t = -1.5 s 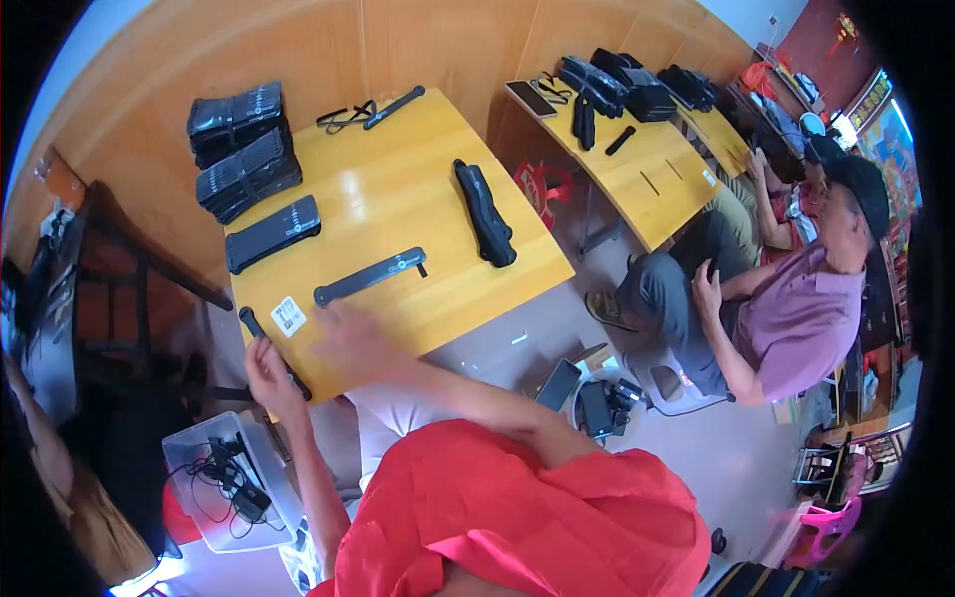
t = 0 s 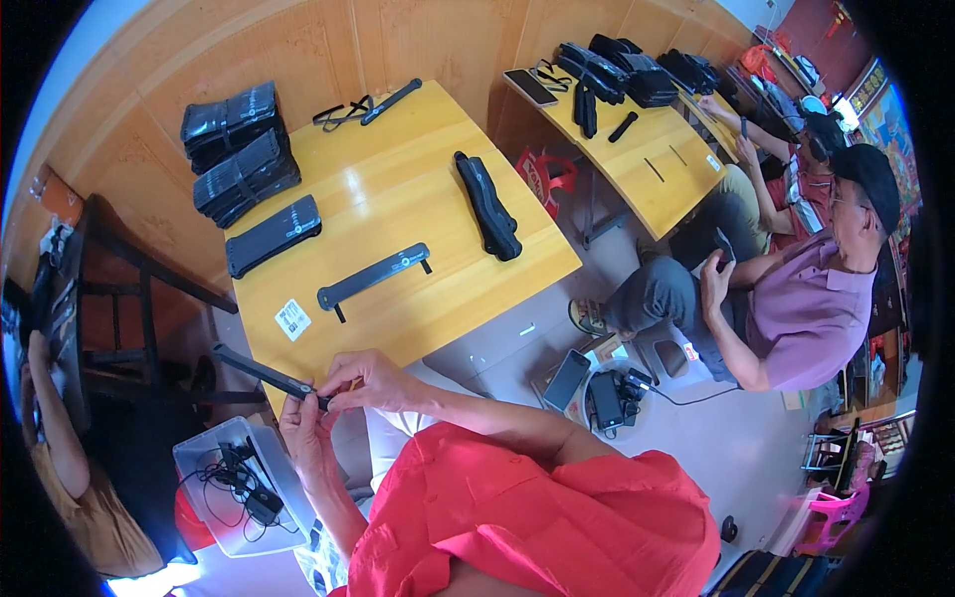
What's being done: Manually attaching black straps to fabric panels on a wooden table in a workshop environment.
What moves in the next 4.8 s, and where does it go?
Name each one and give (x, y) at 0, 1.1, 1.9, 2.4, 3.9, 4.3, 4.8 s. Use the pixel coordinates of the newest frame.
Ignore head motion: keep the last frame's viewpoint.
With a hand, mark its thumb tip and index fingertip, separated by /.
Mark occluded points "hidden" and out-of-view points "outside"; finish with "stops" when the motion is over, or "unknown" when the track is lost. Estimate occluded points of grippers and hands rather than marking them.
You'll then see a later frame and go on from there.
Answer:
thin stack of black logo straps: (269, 376) (288, 341) (299, 340) (327, 329) (294, 352) (281, 354) (284, 363)
black strap with white logo: hidden hidden hidden hidden (477, 260) (428, 346) (398, 346)
left hand: (309, 396)/(308, 380) (343, 356)/(337, 340) (363, 367)/(350, 343) (353, 358)/(367, 351) (318, 384)/(298, 370) (305, 380)/(275, 369) (365, 374)/(368, 367)
right hand: (337, 409)/(323, 394) (367, 359)/(354, 356) (373, 356)/(364, 355) (375, 362)/(359, 351) (518, 238)/(504, 238) (455, 336)/(437, 331) (444, 312)/(436, 300)

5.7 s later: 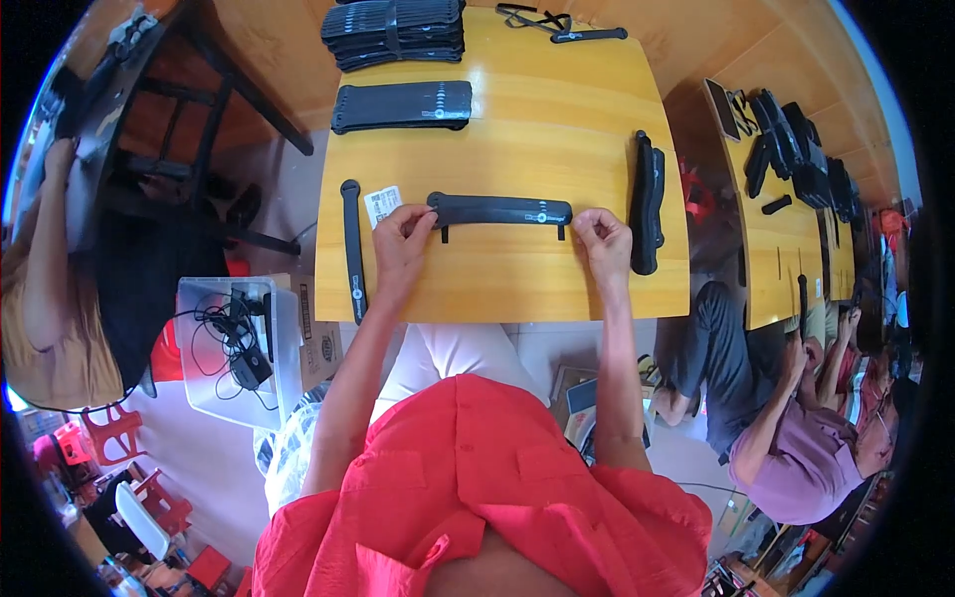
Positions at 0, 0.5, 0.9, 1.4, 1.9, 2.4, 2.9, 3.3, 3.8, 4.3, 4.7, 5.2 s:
black strap with white logo: (503, 216) (504, 211) (511, 210) (583, 218) (746, 246) (695, 254) (628, 267) (558, 288) (576, 286) (520, 295) (504, 337) (510, 291)
pile of plain black straps: (646, 201) (646, 201) (646, 201) (646, 201) (646, 201) (646, 201) (646, 201) (646, 201) (618, 218) (660, 223) (648, 229) (648, 229)
left hand: (433, 215)/(430, 210) (469, 211)/(473, 212) (492, 244)/(487, 203) unknown
right hand: (574, 220)/(576, 218) (480, 233)/(490, 200) (521, 207)/(519, 201) (628, 215)/(614, 222) (780, 274)/(767, 264) (748, 273)/(732, 262) (614, 295)/(619, 269) (565, 301)/(569, 284) (600, 215)/(643, 183) (646, 222)/(679, 189) (548, 308)/(537, 260) (573, 285)/(576, 287)

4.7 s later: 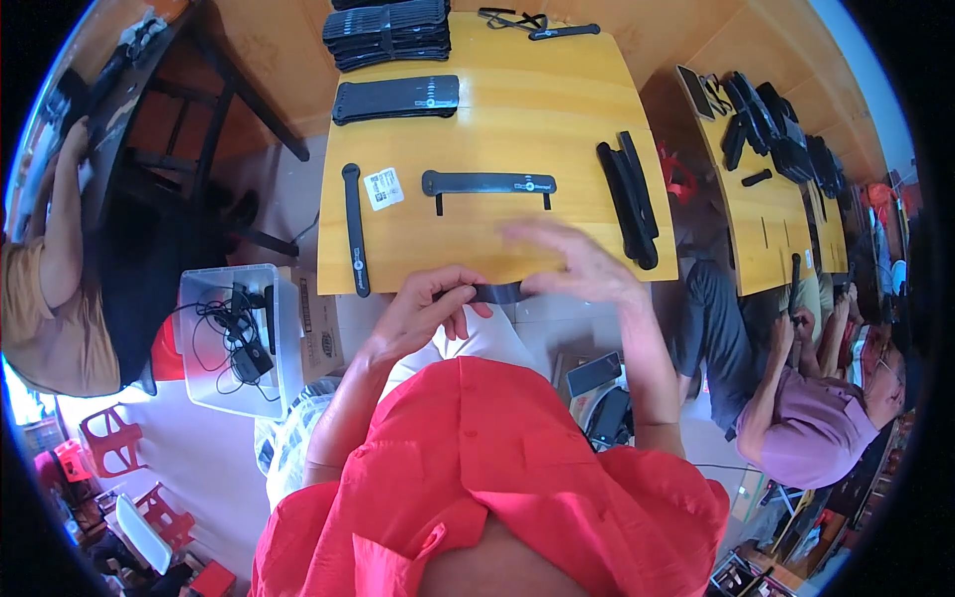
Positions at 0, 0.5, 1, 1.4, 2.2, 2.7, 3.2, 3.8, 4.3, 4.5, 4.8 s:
black strap with white logo: (500, 293) (503, 255) (499, 205) (492, 196) stops
left hand: (464, 285)/(479, 282) (444, 262)/(448, 262) (431, 207)/(432, 202) (427, 196)/(425, 193) stops
right hand: (540, 263)/(525, 219) (562, 249)/(565, 252) (568, 201)/(564, 205) (563, 193)/(562, 196) (562, 196)/(562, 201) stops

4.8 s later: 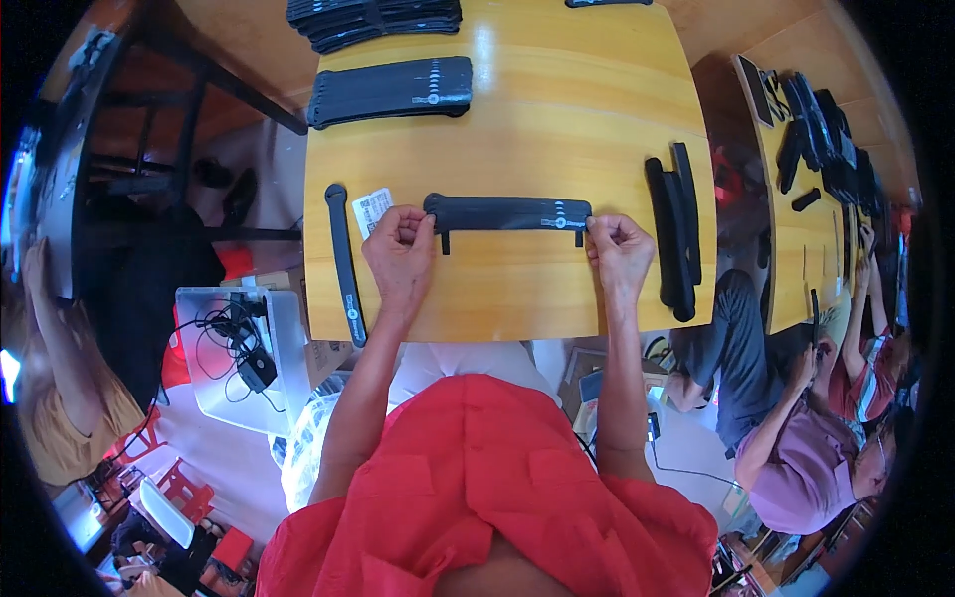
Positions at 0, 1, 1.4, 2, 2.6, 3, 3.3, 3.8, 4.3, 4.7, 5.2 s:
thin stack of black logo straps: (343, 264) (343, 264) (343, 264) (343, 264) (343, 264) (363, 278) (392, 292) (448, 290) (445, 284) (467, 282) (448, 300)
left hand: (429, 217)/(424, 217) (424, 216)/(421, 213) (481, 241)/(463, 198) (509, 252)/(483, 195) (311, 346)/(305, 330) (362, 332)/(371, 315) (438, 328)/(457, 312) (513, 353)/(509, 315) (521, 352)/(512, 313) (525, 352)/(528, 312) (512, 355)/(511, 320)
right hand: (592, 217)/(592, 226) (591, 212)/(592, 222) (598, 224)/(603, 215) (550, 233)/(578, 194) (363, 327)/(365, 276) (401, 328)/(402, 292) (473, 369)/(470, 341) (537, 381)/(533, 371) (544, 375)/(539, 370) (549, 358)/(544, 354) (531, 378)/(525, 373)

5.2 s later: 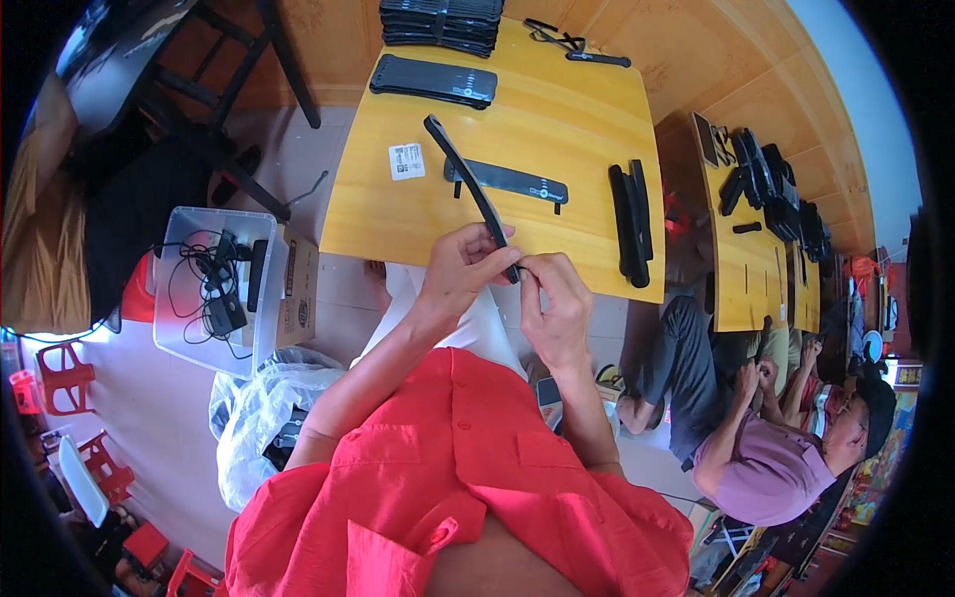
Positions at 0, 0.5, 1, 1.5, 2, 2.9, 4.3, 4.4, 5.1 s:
thin stack of black logo straps: (476, 191) (465, 191) (523, 213) (521, 306) (390, 194) stops
black strap with white logo: hidden hidden hidden (696, 192) (627, 225) (522, 269) (502, 195) stops
left hand: (514, 250)/(511, 234) (507, 259)/(505, 246) (503, 264)/(510, 271) (452, 346)/(460, 364) (372, 246)/(380, 237) (477, 284)/(483, 278) (441, 183)/(437, 179) stops
right hand: (528, 273)/(526, 261) (521, 263)/(518, 259) (517, 261)/(520, 254) (741, 180)/(734, 191) (712, 217)/(697, 212) (583, 264)/(579, 252) (563, 210)/(565, 211) stops

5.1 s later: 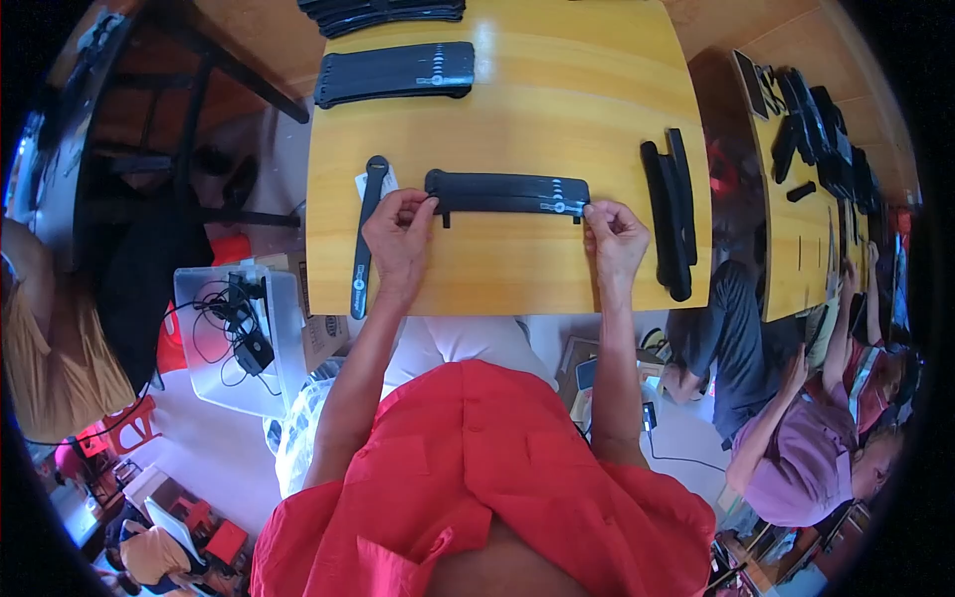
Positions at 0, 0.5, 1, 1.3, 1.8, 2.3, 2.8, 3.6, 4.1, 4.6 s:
black strap with white logo: (509, 203) (507, 203) (507, 202) (508, 201) (506, 202) (508, 202) (506, 200) (508, 205) (510, 197) (500, 220)
left hand: (431, 201)/(425, 198) (429, 200)/(424, 200) (429, 199)/(422, 199) (432, 198)/(425, 198) (430, 196)/(423, 198) (430, 196)/(422, 198) (431, 192)/(422, 193) (491, 224)/(458, 171) (506, 232)/(469, 171) (353, 315)/(345, 293)
right hand: (590, 205)/(591, 207) (587, 205)/(588, 207) (586, 205)/(587, 206) (589, 204)/(590, 205) (587, 203)/(588, 205) (586, 203)/(587, 205) (585, 199)/(588, 203) (551, 214)/(570, 182) (532, 221)/(555, 177) (381, 298)/(382, 253)

